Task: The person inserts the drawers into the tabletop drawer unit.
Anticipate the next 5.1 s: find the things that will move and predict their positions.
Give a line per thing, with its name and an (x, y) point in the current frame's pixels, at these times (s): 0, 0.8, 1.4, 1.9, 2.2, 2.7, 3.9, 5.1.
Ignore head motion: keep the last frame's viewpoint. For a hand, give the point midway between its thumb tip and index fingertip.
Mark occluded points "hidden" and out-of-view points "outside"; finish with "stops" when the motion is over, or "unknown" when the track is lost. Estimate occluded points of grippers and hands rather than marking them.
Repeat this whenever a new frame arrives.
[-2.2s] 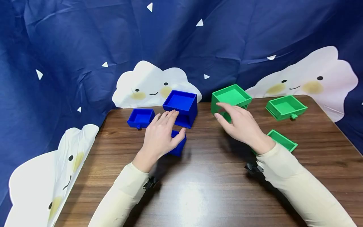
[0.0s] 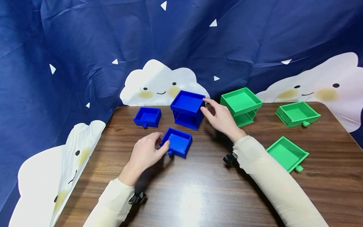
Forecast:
blue plastic drawer: (177, 143) (177, 143) (177, 143) (176, 142) (177, 141) (176, 141) (179, 132) (181, 129)
left hand: (170, 140) (172, 153) (173, 155) (177, 155) (178, 155) (178, 153) (180, 143) (183, 140)

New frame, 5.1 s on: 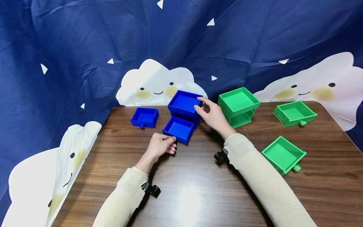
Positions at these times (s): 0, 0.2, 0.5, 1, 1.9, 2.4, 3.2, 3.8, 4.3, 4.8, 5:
blue plastic drawer: (179, 130) (179, 130) (179, 129) (180, 127) (182, 125) (183, 123) stops
left hand: (181, 140) (181, 140) (182, 139) (183, 137) (186, 131) (187, 128) (188, 126) (186, 127) (177, 126) (169, 127) (164, 126)

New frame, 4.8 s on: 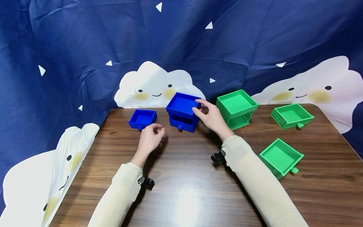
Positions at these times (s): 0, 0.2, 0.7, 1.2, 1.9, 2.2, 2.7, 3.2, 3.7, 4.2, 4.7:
left hand: (168, 128) (163, 128) (153, 129) (146, 129) (144, 128) stops

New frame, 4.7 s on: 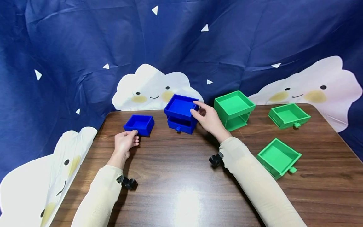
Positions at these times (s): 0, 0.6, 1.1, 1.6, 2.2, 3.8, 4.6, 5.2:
blue plastic drawer: (139, 125) (144, 126) (149, 128) (155, 128) (162, 129) (171, 128) stops
left hand: (142, 132) (147, 134) (150, 137) (155, 137) (162, 138) (173, 138) (175, 138) (177, 136)

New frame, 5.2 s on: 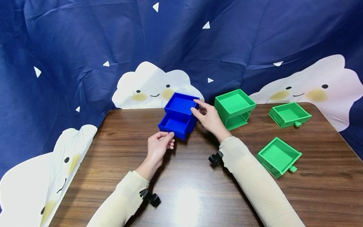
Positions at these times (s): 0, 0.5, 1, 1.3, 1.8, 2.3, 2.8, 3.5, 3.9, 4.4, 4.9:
blue plastic drawer: (174, 125) (175, 124) (176, 122) (177, 121) (178, 120) stops
left hand: (177, 135) (178, 133) (180, 130) (180, 128) (182, 126) (182, 123) (184, 121) (183, 124) (191, 131) (203, 133) (212, 132)
right hand: (196, 105) (196, 105) (196, 105) (196, 105) (196, 105) (196, 105) (196, 105) (197, 105) (205, 109) (214, 113) (223, 116)

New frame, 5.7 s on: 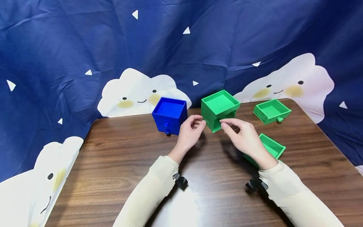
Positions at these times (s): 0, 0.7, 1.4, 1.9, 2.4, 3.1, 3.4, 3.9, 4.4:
green plastic drawer: (269, 148) (269, 148) (269, 148) (269, 148) (269, 148) (269, 148) (269, 148) (266, 153) (264, 152)
left hand: (208, 120) (212, 111) (213, 105) stops
right hand: (225, 123) (242, 130) (258, 139) (269, 143) (282, 149) (287, 158) (284, 162) (282, 160) (279, 164)

